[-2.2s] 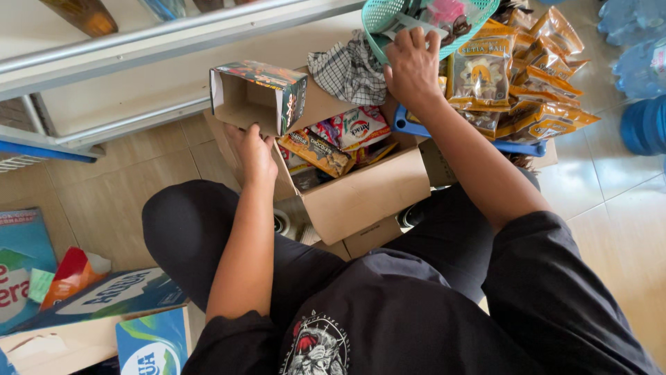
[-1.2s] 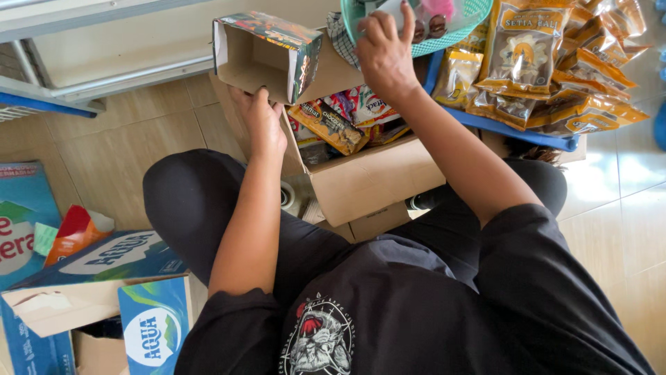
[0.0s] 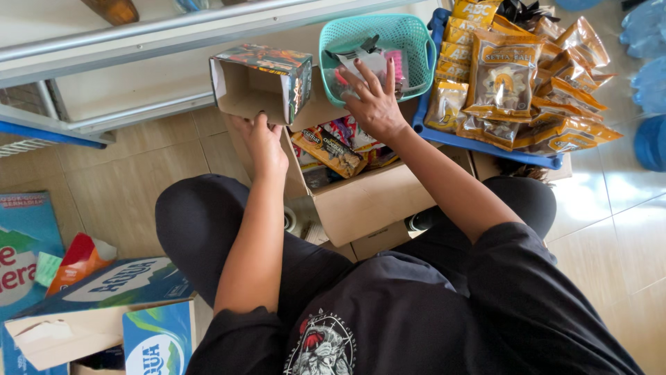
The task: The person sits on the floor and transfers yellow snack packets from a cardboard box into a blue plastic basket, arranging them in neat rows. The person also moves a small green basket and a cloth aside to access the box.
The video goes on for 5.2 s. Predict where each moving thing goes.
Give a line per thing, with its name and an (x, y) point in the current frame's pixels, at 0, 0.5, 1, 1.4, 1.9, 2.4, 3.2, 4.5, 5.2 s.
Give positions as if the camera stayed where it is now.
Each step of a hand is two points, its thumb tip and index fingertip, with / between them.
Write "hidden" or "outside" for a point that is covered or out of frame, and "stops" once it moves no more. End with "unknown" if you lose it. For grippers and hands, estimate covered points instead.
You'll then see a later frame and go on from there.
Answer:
small colorful printed carton: (260, 84) (255, 87) (257, 87) (262, 86) (262, 86) (290, 97) (349, 146) (361, 140) (364, 156)
small green plastic basket: (377, 58) (380, 48) (377, 53) (383, 54) (383, 54) (383, 54) (383, 54) (374, 53) (356, 91)
packet of brown hair clips: (390, 87) (390, 87) (390, 87) (390, 87) (390, 87) (390, 87) (390, 87) (390, 87) (366, 120)
left hand: (265, 113)/(236, 101) (261, 115)/(236, 104) (261, 115)/(230, 107) (266, 114)/(233, 104) (267, 116)/(241, 102) (271, 120)/(253, 93) (337, 152)/(324, 116) (336, 142)/(331, 131) (313, 132)/(313, 128)
right hand: (350, 108)/(347, 101) (369, 96)/(359, 89) (359, 111)/(353, 96) (367, 122)/(359, 106) (406, 142)/(404, 123) (405, 142)/(403, 126) (410, 140)/(408, 123) (384, 101)/(384, 79) (372, 143)/(365, 128)

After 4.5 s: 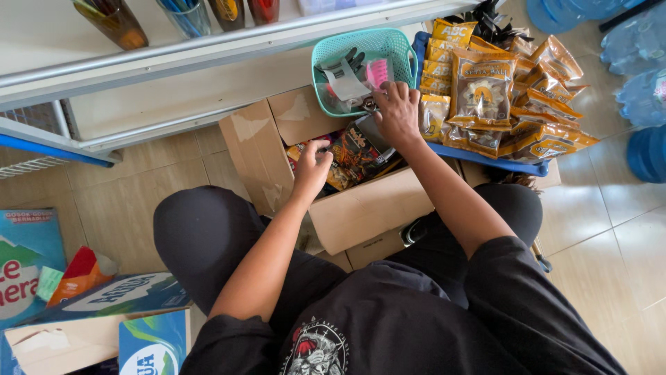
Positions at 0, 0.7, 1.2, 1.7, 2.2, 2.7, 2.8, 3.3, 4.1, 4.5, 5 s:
small green plastic basket: (364, 71) (349, 106) (345, 103) (331, 103) (328, 101) (338, 113) (338, 116) (345, 109) stops
packet of brown hair clips: (373, 105) (359, 132) (365, 136) (391, 118) (396, 100) (340, 107) stops
blue Aqua cardboard box: (102, 331) (102, 331) (102, 331) (102, 331) (102, 331) (102, 331) (102, 331) (102, 331) (102, 331) outside (93, 324)
left hand: (331, 153)/(326, 143) (309, 146)/(310, 141) (309, 148)/(307, 139) (306, 152)/(299, 144) (306, 150)/(301, 142) (317, 155)/(297, 147) (317, 161)/(300, 156) (318, 151)/(306, 147) outside outside (97, 357)/(91, 374)
right hand: (375, 114)/(375, 94) (365, 152)/(357, 138) (393, 145)/(395, 125) (416, 134)/(415, 127) (417, 119)/(422, 102) (345, 152)/(346, 132) (344, 162)/(344, 145) (345, 145)/(336, 133) (93, 323)/(66, 301) (144, 346)/(156, 311) (138, 267)/(149, 241)

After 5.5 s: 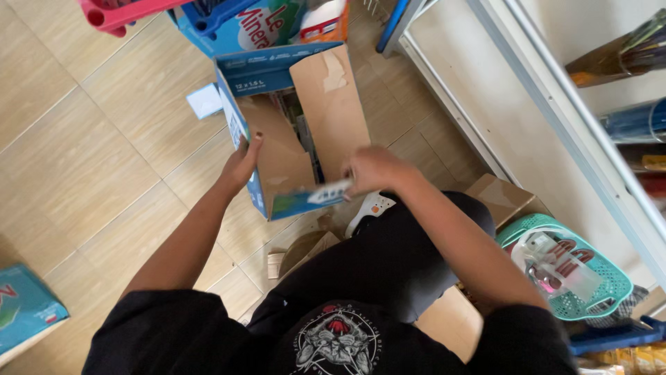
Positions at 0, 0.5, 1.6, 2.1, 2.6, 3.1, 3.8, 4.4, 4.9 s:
blue Aqua cardboard box: (293, 130) (344, 121) (450, 108) (431, 109) (423, 93) (434, 115) (430, 118) (452, 121) (453, 106)
left hand: (264, 144)/(238, 139) (325, 167)/(297, 147) (450, 138)/(427, 128) (520, 152)/(487, 135) (462, 128)/(431, 111) (468, 172)/(455, 160) (486, 210)/(478, 213) (483, 157)/(483, 120) (501, 120)/(475, 121)
right hand: (352, 200)/(352, 183) (432, 182)/(434, 181) (551, 264)/(581, 244) (565, 367)/(578, 358) (561, 364)/(572, 353) (555, 371)/(564, 359) (516, 263)/(525, 248) (485, 209)/(482, 207) (513, 172)/(507, 173)

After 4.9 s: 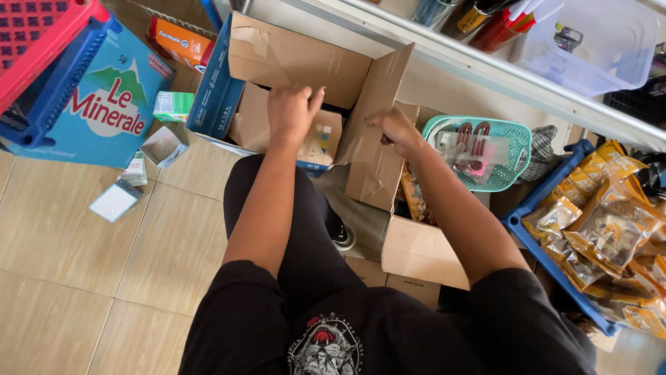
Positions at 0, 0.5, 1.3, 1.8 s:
blue Aqua cardboard box: (291, 99) (331, 116) (347, 132) (337, 127)
left hand: (321, 90)/(305, 103) (354, 139)/(338, 143) (347, 187)/(337, 171) (353, 200)/(345, 184)
right hand: (370, 120)/(368, 123) (396, 165)/(391, 165) (408, 212)/(408, 185) (384, 126)/(381, 101)

